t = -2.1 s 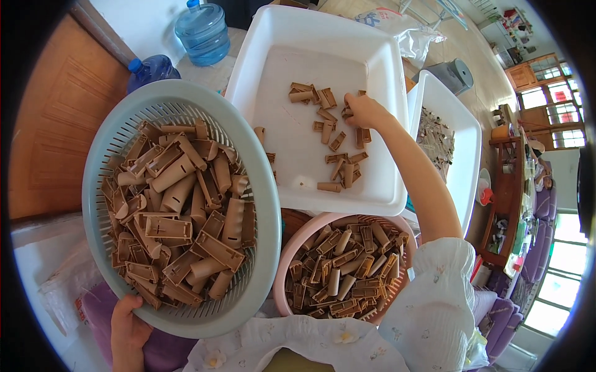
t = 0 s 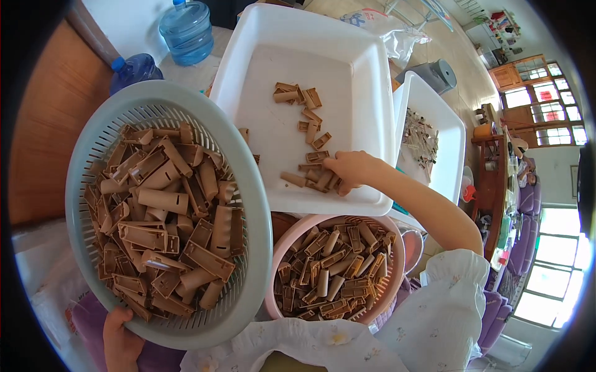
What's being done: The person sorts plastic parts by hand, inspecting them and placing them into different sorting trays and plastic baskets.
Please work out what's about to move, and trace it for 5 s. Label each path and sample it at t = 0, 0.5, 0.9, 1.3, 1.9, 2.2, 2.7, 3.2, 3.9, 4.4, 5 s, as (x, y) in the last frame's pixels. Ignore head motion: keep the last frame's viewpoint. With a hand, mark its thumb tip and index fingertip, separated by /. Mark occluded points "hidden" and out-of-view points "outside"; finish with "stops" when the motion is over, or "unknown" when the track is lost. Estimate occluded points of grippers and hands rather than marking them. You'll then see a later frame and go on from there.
handful of brown plastic parts: (328, 173) (327, 157) (326, 118) hidden hidden hidden hidden hidden hidden hidden hidden
handful of brown plastic parts: hidden hidden hidden (310, 134) (310, 134) (310, 132) (172, 154) hidden hidden hidden hidden
handful of brown plastic parts: (312, 99) (312, 99) (312, 99) (312, 99) (312, 99) (312, 99) (313, 98) (314, 98) (303, 107) (149, 166) hidden
handful of brown plastic parts: (286, 92) (286, 92) (286, 92) (286, 92) (286, 92) (286, 92) (286, 92) (286, 92) (286, 92) (289, 84) (293, 77)
right hand: (345, 193)/(334, 169) (335, 172)/(333, 160) (331, 108)/(327, 100) (272, 121)/(274, 76) (329, 116)/(327, 110) (310, 133)/(317, 131) (221, 159)/(200, 93) (320, 95)/(327, 83) (310, 114)/(308, 98) (176, 136)/(142, 74) (293, 90)/(284, 73)

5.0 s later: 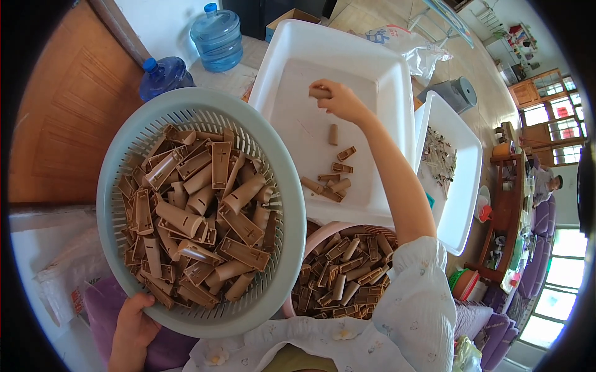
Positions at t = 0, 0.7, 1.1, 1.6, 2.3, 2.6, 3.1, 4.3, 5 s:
grey-green plastic basket of brown parts: (201, 213) (188, 207) (185, 210) (195, 210) (197, 210) (198, 211) (198, 213) (195, 212) (200, 213)
handful of brown plastic parts: (320, 93) (396, 277) hidden hidden hidden hidden hidden hidden hidden
brown curved plastic part: (332, 135) (332, 135) (332, 135) (329, 130) (324, 120) (238, 83) hidden hidden hidden
handful of brown plastic parts: (340, 167) (340, 167) (340, 167) (340, 167) (340, 167) (340, 167) (335, 170) (325, 246) hidden
left hand: (149, 297)/(159, 278) (143, 285)/(153, 272) (141, 285)/(152, 272) (148, 289)/(158, 270) stops
right hand: (321, 105)/(312, 89) (412, 276)/(373, 256) (405, 219)/(404, 195) (326, 130)/(335, 126) (317, 131)/(329, 126) (223, 101)/(254, 68) (336, 175)/(332, 142) (322, 239)/(311, 202) (392, 300)/(381, 257)

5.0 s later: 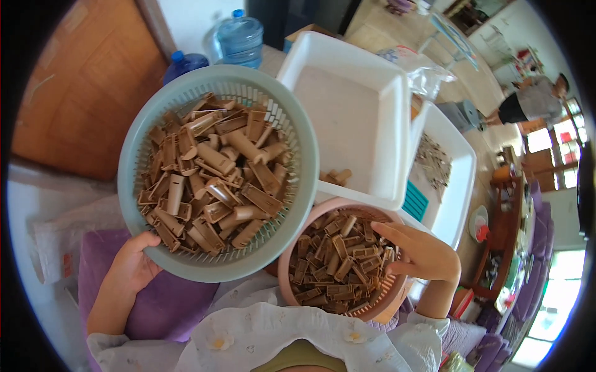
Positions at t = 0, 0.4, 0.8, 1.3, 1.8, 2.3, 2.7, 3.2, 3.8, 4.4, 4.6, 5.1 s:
grey-green plastic basket of brown parts: (218, 174) (224, 172) (220, 176) (222, 174) (221, 173) (221, 171) (217, 170) (220, 167) (230, 159) (267, 150) (284, 157) (426, 184)
white woven sack with red and green print: (69, 240) (69, 240) (69, 240) (69, 240) (69, 240) (69, 240) (69, 240) (69, 240) (69, 240) (81, 237) (84, 198) (107, 182)
left hand: (156, 237)/(169, 224) (166, 239)/(174, 221) (167, 240)/(176, 224) (162, 237)/(175, 224) (160, 233)/(174, 224) (158, 229)/(176, 222) (156, 228)/(173, 221) (172, 222)/(176, 222) (197, 229)/(193, 198) (71, 246)/(68, 243) (69, 194)/(68, 192) (79, 170)/(73, 166)
right hand: (387, 270)/(377, 223) (213, 183)/(215, 161) (264, 154)/(263, 138) (384, 318)/(386, 287) (376, 292)/(378, 272) (364, 286)/(363, 270) (365, 278)/(367, 266) (382, 282)/(349, 218) (311, 202)/(297, 194) (325, 224)/(328, 201) (335, 234)/(340, 213) (426, 250)/(416, 235)

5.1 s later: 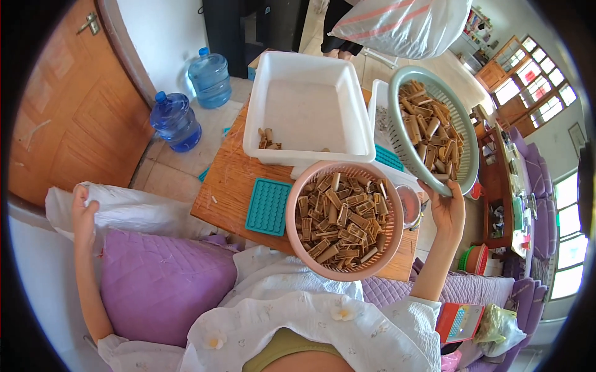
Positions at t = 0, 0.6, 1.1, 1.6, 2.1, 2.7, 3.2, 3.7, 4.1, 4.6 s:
grey-green plastic basket of brown parts: (432, 131) (436, 145) (412, 137) stops
white woven sack with red and green print: (126, 214) (126, 204) (128, 200) (93, 210) (83, 220) (81, 219) (79, 217) (73, 224) (83, 217) (100, 218)
left hand: (92, 201)/(85, 196) (87, 221)/(91, 213) (106, 229)/(110, 211) (132, 233)/(130, 213) (80, 258)/(80, 248) (117, 263)/(120, 243) (115, 270)/(120, 243) (114, 273)/(118, 243) (114, 271)/(119, 245) (120, 265)/(118, 244)
right hand: (449, 181)/(436, 175) (447, 178)/(437, 177) (433, 163)/(426, 160) (394, 244)/(400, 228) (374, 198)/(383, 180) (126, 201)/(120, 182) (134, 128)/(139, 125) (125, 123)/(130, 120) (124, 197)/(120, 199) (140, 222)/(138, 222)

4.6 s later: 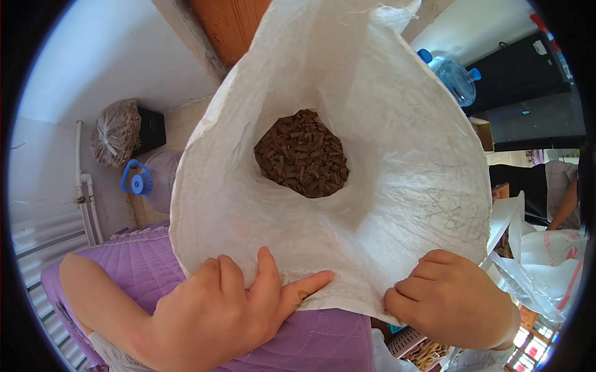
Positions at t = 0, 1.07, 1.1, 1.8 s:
white woven sack with red and green print: (326, 172) (400, 228) (409, 242) (357, 156)
left hand: (277, 283)/(318, 265) (348, 281)/(358, 257) (367, 287)/(377, 264) (194, 148)/(197, 126)
right hand: (405, 313)/(400, 304) outside outside (458, 348)/(461, 344)

